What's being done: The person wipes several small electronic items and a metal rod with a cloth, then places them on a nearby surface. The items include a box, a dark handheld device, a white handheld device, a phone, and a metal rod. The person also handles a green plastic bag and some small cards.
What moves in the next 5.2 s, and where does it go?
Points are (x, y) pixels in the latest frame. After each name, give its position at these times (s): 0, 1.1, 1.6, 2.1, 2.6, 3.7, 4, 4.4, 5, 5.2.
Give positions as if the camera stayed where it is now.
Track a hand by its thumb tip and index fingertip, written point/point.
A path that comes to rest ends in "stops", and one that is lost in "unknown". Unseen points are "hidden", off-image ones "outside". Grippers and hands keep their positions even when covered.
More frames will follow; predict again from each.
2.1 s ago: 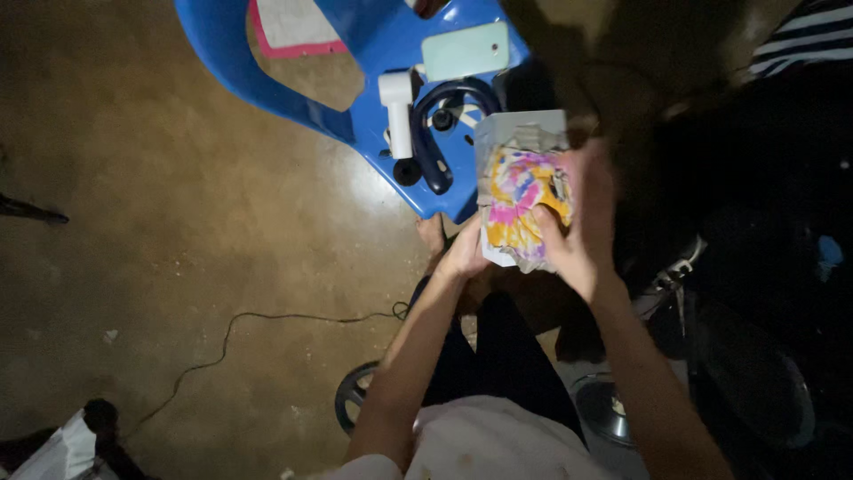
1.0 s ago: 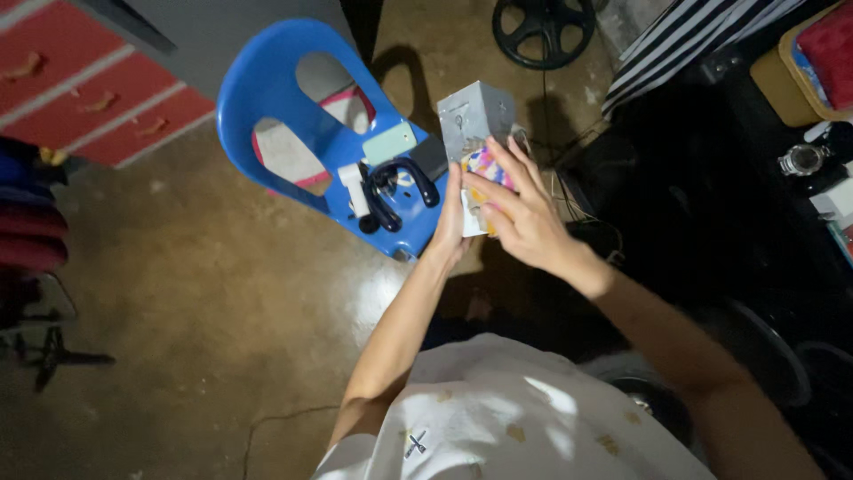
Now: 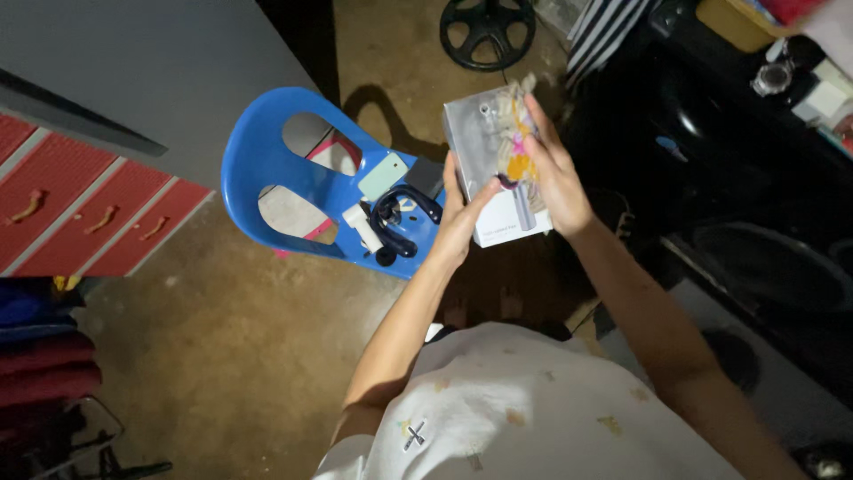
white product box: (493, 171) (581, 170) (764, 189) outside outside outside outside outside outside outside
multicolored cleaning cloth: (517, 144) (587, 258) (787, 261) (833, 296) outside outside (844, 200) outside (843, 208) outside
left hand: (494, 182)/(453, 149) (552, 161)/(578, 170) (783, 188)/(748, 144) (836, 210)/(830, 229) outside/(843, 213) outside/(852, 202) (842, 202)/(834, 202) outside (833, 215)/(832, 213) (849, 217)/(848, 214)
right hand: (527, 136)/(526, 95) (639, 215)/(591, 203) (760, 255)/(786, 265) outside outside outside outside outside outside outside

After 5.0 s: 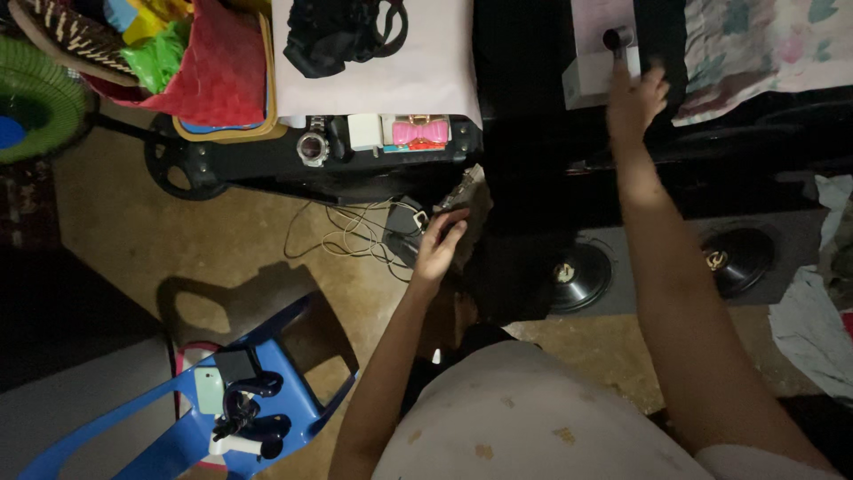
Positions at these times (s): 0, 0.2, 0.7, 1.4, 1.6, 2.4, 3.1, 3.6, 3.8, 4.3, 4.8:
multicolored cleaning cloth: (467, 207) (470, 205) (453, 210) (432, 220) (434, 222) (436, 231) (431, 234) (408, 248) (386, 270) (291, 342) (280, 383)
left hand: (462, 223)/(466, 213) (468, 223)/(471, 212) (454, 228)/(455, 214) (431, 241)/(434, 228) (435, 242)/(436, 229) (435, 251)/(438, 239) (431, 256)/(433, 242) (408, 272)/(412, 257) (384, 297)/(390, 280) (279, 364)/(271, 355) (257, 446)/(249, 447)
right hand: (617, 68)/(653, 63) (568, 90)/(603, 47) (517, 48)/(539, 29) outside/(538, 5) (513, 38)/(515, 39) (483, 54)/(496, 55) (483, 43)/(499, 20) (494, 67)/(495, 50) (455, 144)/(449, 134) (290, 333)/(284, 340) (279, 393)/(282, 387)

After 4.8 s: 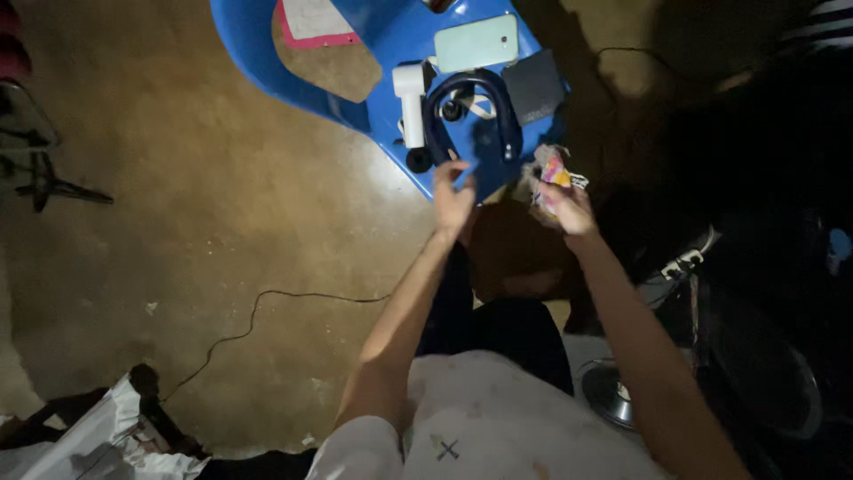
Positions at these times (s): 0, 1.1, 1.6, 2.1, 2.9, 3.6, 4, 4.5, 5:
multicolored cleaning cloth: (553, 184) (521, 133) (678, 244) outside outside outside outside outside outside
dark blue U-shaped neck fan: (471, 104) (468, 99) (613, 197) outside outside outside (838, 431) (777, 416) outside
left hand: (468, 176)/(464, 163) (465, 171)/(433, 154) (586, 232)/(602, 191) outside outside outside outside outside outside/(829, 479)
right hand: (541, 186)/(539, 182) (509, 151)/(536, 121) (660, 244)/(701, 223) outside outside outside outside outside outside

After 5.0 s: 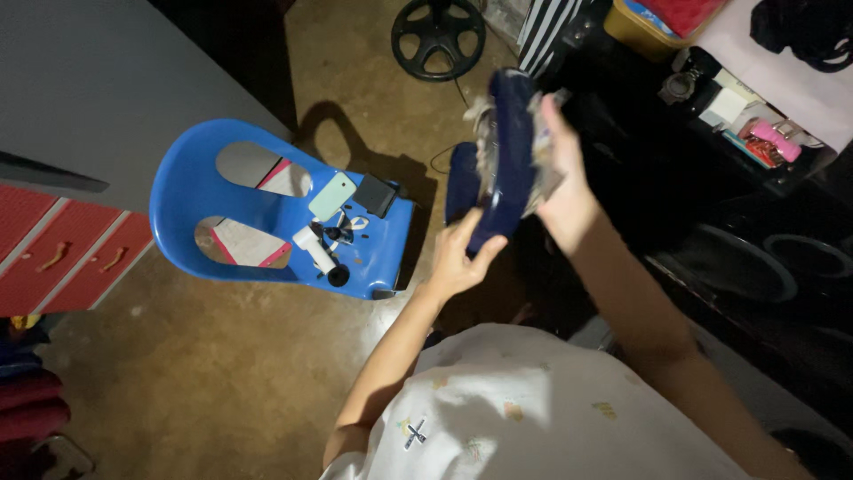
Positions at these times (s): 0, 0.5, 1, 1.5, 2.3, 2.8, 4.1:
multicolored cleaning cloth: (533, 149) (525, 165) (481, 180) (469, 179) (501, 241) (492, 216) (463, 243)
dark blue U-shaped neck fan: (501, 163) (459, 163) (437, 145) (405, 139) (444, 171) (453, 156) (419, 170)
left hand: (503, 236)/(493, 214) (452, 144)/(467, 145) (421, 127)/(475, 109) (363, 118)/(424, 97) (370, 111)/(416, 89) (399, 107)/(433, 106) (364, 107)/(393, 105)
right hand: (549, 94)/(493, 100) (526, 156)/(513, 169) (469, 208)/(481, 161) (448, 205)/(442, 177) (515, 237)/(505, 211) (493, 204)/(483, 197) (458, 245)/(464, 224)

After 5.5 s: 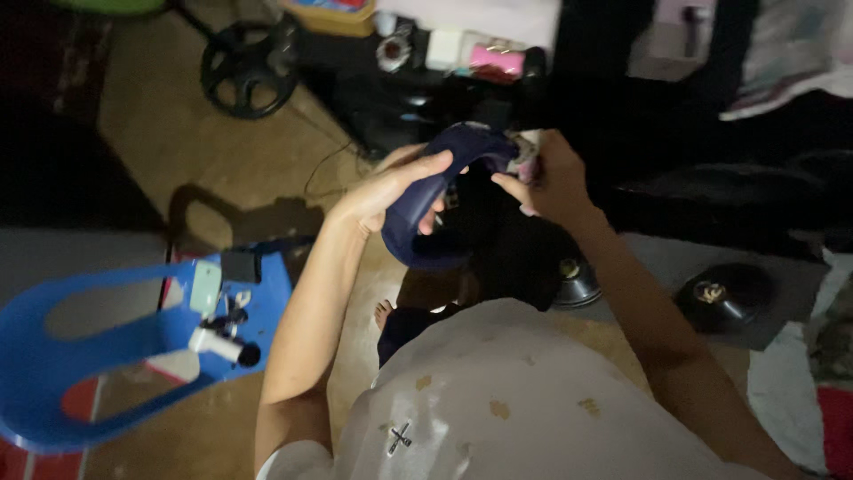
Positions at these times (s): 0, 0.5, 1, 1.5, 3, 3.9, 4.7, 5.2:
white product box: (676, 36) (676, 36) (676, 36) (676, 36) (676, 36) (672, 22) outside outside
multicolored cleaning cloth: (525, 160) (625, 194) (737, 92) (719, 65) (524, 157) (580, 126) (619, 69) (614, 89)
dark blue U-shaped neck fan: (443, 184) (591, 102) outside outside outside stops
left hand: (443, 150)/(457, 167) (563, 164)/(543, 105) (661, 26)/outside (634, 24)/(595, 11) (500, 159)/(498, 144) (574, 132)/(572, 116) (613, 69)/(607, 60) (599, 87)/(605, 70)
right hand: (499, 181)/(520, 142) (609, 164)/(631, 160) (730, 44)/(768, 33) (708, 33)/(744, 28) (541, 119)/(542, 101) (648, 73)/(701, 23) (626, 33)/outside (630, 31)/outside

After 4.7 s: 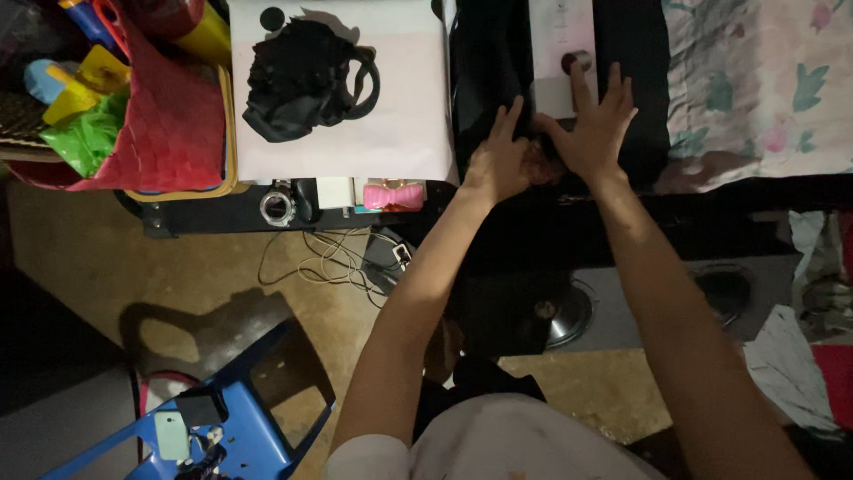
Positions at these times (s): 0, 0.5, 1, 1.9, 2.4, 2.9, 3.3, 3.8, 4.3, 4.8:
white product box: (564, 56) (569, 57) (573, 73) (573, 73) (573, 73) hidden hidden hidden hidden hidden
multicolored cleaning cloth: (537, 163) (535, 196) (505, 257) (434, 307) (357, 376) (452, 318) (263, 458) (284, 454) (274, 472) (272, 477)
mint green phone: (171, 436) (171, 436) (171, 436) (171, 436) (171, 436) (171, 436) (171, 436) (171, 436) (171, 436) outside
left hand: (530, 165)/(522, 152) (519, 196)/(520, 175) (494, 269)/(485, 258) (427, 319)/(418, 296) (326, 377)/(316, 360) (432, 310)/(425, 288) (255, 440)/(256, 436) (243, 459)/outside outside outside
right hand: (536, 120)/(576, 66) (539, 120)/(581, 64) (541, 167)/(577, 126) (440, 281)/(433, 283) (370, 377)/(355, 345) (472, 311)/(460, 305) (253, 463)/(277, 435) (271, 457)/(295, 428) (264, 477)/(283, 451) (262, 479)/(278, 450)

